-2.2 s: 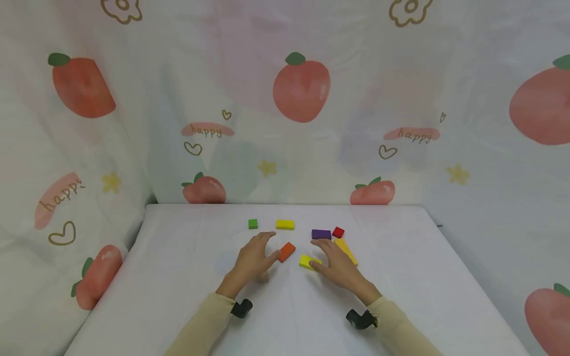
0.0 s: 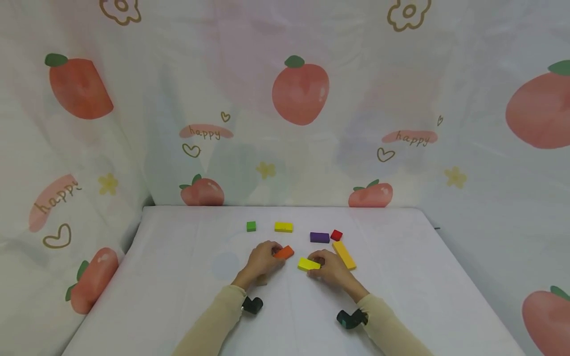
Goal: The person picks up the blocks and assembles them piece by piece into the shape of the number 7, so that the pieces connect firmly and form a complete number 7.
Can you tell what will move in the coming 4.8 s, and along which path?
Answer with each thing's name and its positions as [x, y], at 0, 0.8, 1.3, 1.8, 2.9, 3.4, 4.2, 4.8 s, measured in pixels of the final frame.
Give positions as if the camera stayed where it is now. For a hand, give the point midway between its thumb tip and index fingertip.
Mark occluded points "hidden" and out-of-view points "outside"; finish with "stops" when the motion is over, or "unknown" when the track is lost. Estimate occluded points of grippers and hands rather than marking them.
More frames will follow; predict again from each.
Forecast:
orange rectangular block: [284, 254] [283, 254] [283, 256] [286, 260] [296, 279] [299, 282] stops
bright yellow rectangular block: [309, 265] [312, 263] [317, 259] [321, 257] [318, 263] [316, 265] stops
left hand: [294, 254] [292, 255] [293, 256] [296, 260] [306, 281] [308, 284] stops
right hand: [318, 265] [322, 262] [327, 259] [331, 257] [327, 262] stops

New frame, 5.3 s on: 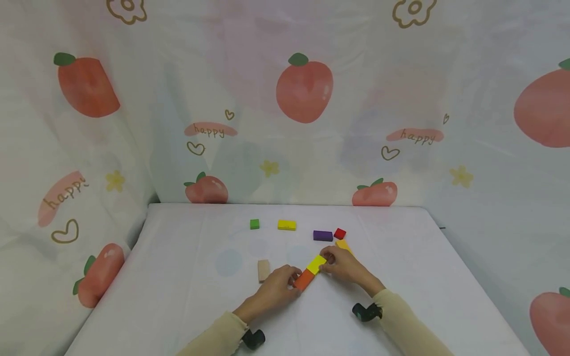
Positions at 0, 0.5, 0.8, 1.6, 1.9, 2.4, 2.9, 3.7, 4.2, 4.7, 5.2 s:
left hand: [311, 282] [315, 283] [316, 284] [317, 278] stops
right hand: [330, 262] [329, 260] [329, 259] [328, 261] [328, 263] [329, 257] [338, 248] [344, 234] stops

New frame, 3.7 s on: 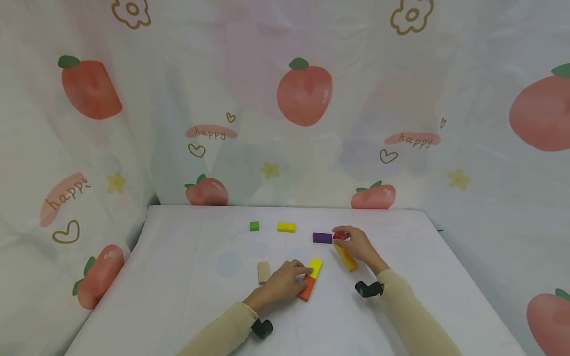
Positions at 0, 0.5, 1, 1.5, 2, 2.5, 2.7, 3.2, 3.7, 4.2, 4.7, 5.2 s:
purple rectangular block: [322, 238] [322, 238] [323, 238] [322, 238] [327, 235] [332, 235] [334, 235] [335, 234] [336, 237] [336, 239] [329, 243] [323, 245]

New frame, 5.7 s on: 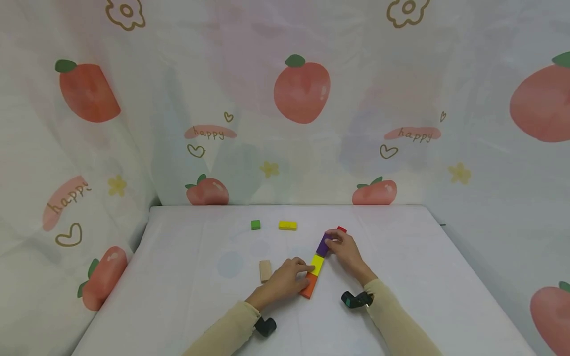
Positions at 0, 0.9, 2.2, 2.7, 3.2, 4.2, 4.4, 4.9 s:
orange rectangular block: [309, 286] [309, 286] [309, 286] [308, 285] [308, 289] [306, 303] stops
bright yellow rectangular block: [316, 265] [316, 265] [316, 265] [316, 264] [315, 268] [313, 280] stops
purple rectangular block: [324, 245] [324, 246] [322, 248] [322, 248] [321, 250] [319, 260] stops
left hand: [322, 275] [322, 275] [322, 275] [323, 275] [322, 277] [321, 291] [321, 289] [322, 274]
right hand: [336, 236] [335, 240] [334, 243] [334, 245] [333, 247] [330, 256] stops

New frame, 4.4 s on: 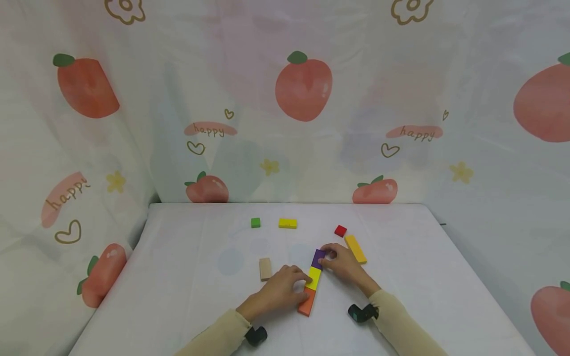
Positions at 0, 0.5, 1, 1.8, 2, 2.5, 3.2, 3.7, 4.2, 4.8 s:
left hand: [321, 288] [322, 272] stops
right hand: [330, 255] [330, 255] [329, 254] [343, 245] [350, 243] [363, 238] [365, 241] [362, 242] [361, 243] [367, 243]

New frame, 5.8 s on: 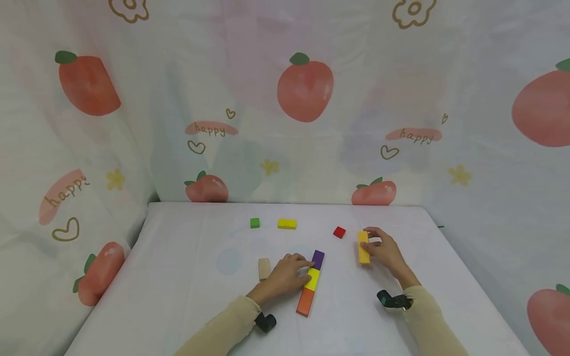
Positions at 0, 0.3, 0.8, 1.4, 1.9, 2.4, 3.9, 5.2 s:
long golden-yellow block: [363, 248] [357, 243] [348, 242] [339, 239] [335, 238] [330, 238] [324, 238] [323, 240]
right hand: [372, 236] [367, 232] [359, 230] [353, 229] [348, 228] [345, 228] [338, 230] [337, 233]

